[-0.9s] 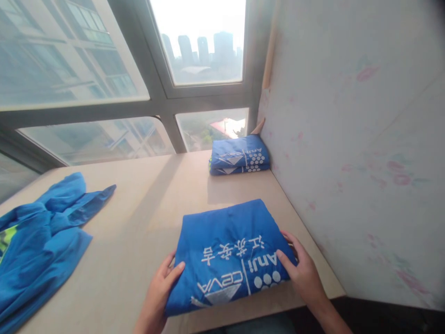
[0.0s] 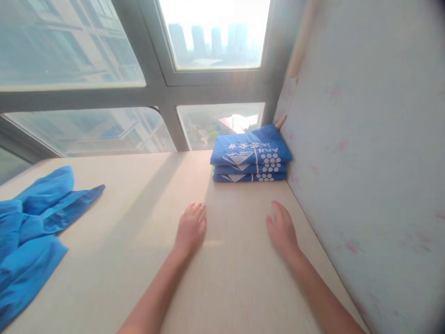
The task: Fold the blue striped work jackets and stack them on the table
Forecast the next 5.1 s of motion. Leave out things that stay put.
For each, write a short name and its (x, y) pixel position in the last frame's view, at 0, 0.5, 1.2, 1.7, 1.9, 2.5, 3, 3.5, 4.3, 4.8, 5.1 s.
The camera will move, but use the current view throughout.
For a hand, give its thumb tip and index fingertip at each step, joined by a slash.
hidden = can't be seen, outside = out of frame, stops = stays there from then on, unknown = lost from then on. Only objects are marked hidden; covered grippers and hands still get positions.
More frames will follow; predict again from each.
blue jacket with yellow stripes: (31, 232) (31, 232) outside (22, 259) (83, 234) (99, 279) (129, 271) (166, 287) (170, 305) (179, 300) (175, 301)
left hand: (206, 217)/(208, 207) (201, 248)/(206, 234) (27, 285)/(2, 286) (101, 256)/(92, 244) (128, 256)/(124, 239) outside (102, 315)/(106, 290) outside/(141, 305) outside outside/(145, 314) (130, 320)/(132, 332)
right hand: (272, 213)/(269, 199) (267, 220)/(268, 208) (266, 220)/(266, 208) (266, 218)/(267, 208) (266, 217)/(266, 207) (266, 217)/(265, 206) (268, 217)/(266, 206) (233, 252)/(228, 239) (262, 251)/(256, 246) (221, 234)/(219, 229) (220, 234)/(219, 234)

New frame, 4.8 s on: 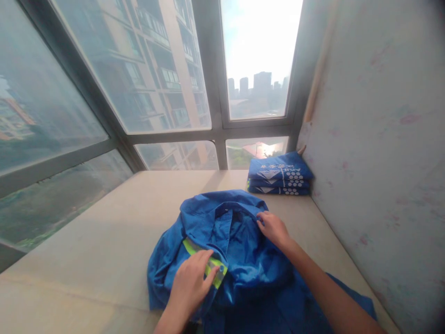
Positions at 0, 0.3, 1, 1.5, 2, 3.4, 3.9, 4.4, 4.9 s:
blue jacket with yellow stripes: (229, 260) (228, 257) (230, 257) (230, 259) (222, 265) (129, 182) (187, 210) (186, 227) (198, 230)
left hand: (216, 266)/(215, 253) (211, 249)/(209, 260) (209, 236)/(203, 231) (193, 225)/(193, 225) (150, 225)/(153, 223) unknown
right hand: (259, 221)/(256, 219) (258, 220)/(256, 222) (257, 219)/(258, 221) (261, 216)/(262, 220) (268, 178)/(271, 182) unknown

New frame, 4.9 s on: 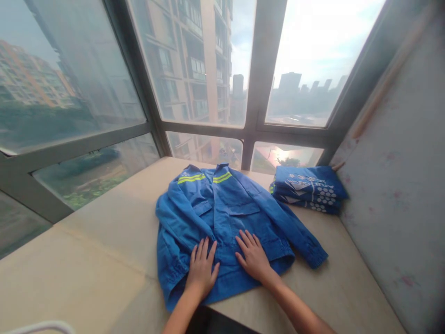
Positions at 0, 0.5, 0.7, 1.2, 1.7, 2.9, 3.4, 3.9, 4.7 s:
blue jacket with yellow stripes: (221, 225) (226, 229) (226, 229) (226, 230) (223, 232) (224, 235) stops
left hand: (213, 263)/(216, 243) (210, 256)/(210, 242) (200, 256)/(203, 248) (160, 275)/(162, 264) (130, 293)/(134, 283) (209, 308)/(223, 298) (227, 255)/(230, 247) (227, 249)/(227, 252) (228, 250)/(227, 253)
right hand: (238, 254)/(235, 238) (241, 259)/(239, 243) (243, 259)/(240, 245) (245, 256)/(242, 245) (248, 255)/(245, 248) (259, 246)/(254, 248) (261, 260)/(264, 239) (240, 229)/(235, 224) (248, 244)/(245, 248)

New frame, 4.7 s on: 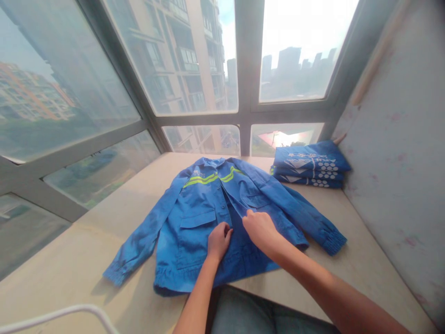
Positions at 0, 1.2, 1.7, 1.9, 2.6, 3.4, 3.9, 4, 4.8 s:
left hand: (230, 231)/(230, 233) (230, 233)/(232, 233) (231, 227)/(230, 230) (233, 227)/(230, 229) (229, 229)/(226, 229) (228, 229)/(225, 228) (230, 233)/(229, 231) (230, 235)/(229, 231) (223, 214)/(225, 214)
right hand: (248, 223)/(246, 226) (235, 234)/(231, 232) (235, 234)/(229, 232) (235, 233)/(229, 232) (234, 234)/(229, 233) (235, 233)/(230, 233) (233, 227)/(234, 234) (233, 228)/(235, 233) (227, 215)/(227, 213)

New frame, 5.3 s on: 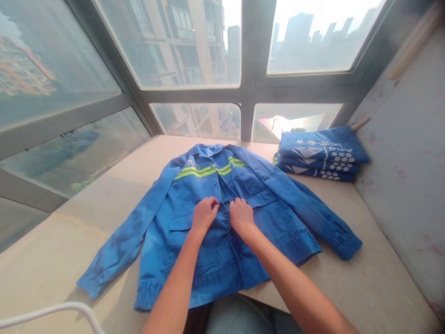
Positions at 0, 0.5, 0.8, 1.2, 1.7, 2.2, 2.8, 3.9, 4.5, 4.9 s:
blue jacket with yellow stripes: (221, 219) (223, 221) (222, 221) (223, 221) (222, 221) (222, 220) (224, 220) (225, 220) (227, 228) (225, 226)
left hand: (218, 206)/(219, 206) (223, 206)/(225, 206) (221, 207)/(224, 207) (221, 208)/(223, 206) (222, 205)/(222, 207) (220, 207)/(220, 206) (220, 206)/(220, 206) (221, 209)/(220, 203) (213, 196)/(216, 189) (219, 193)/(220, 193)
right hand: (234, 213)/(232, 209) (232, 205)/(228, 200) (226, 207)/(222, 205) (226, 212)/(222, 206) (228, 211)/(222, 206) (223, 207)/(223, 206) (223, 207)/(222, 208) (225, 205)/(225, 205) (223, 200)/(219, 199) (227, 193)/(226, 189)

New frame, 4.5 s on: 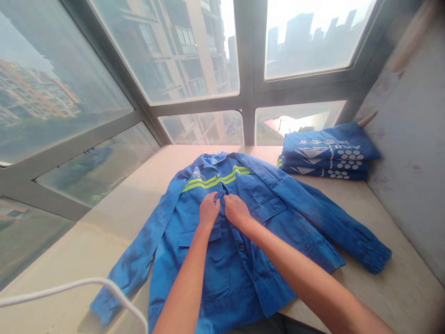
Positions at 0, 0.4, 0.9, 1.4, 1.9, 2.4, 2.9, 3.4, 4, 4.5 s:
left hand: (218, 201)/(221, 193) (224, 197)/(226, 198) (225, 197)/(226, 195) (223, 197)/(225, 197) (223, 199)/(226, 197) (223, 197)/(226, 197) (222, 197)/(224, 197) (222, 197)/(223, 197) (222, 198)/(222, 193) (225, 206)/(220, 199)
right hand: (228, 205)/(225, 203) (232, 197)/(231, 193) (231, 198)/(228, 195) (230, 197)/(229, 195) (227, 197)/(225, 194) (225, 201)/(224, 200) (227, 197)/(225, 198) (226, 194)/(225, 196) (233, 192)/(228, 192) (240, 205)/(234, 199)

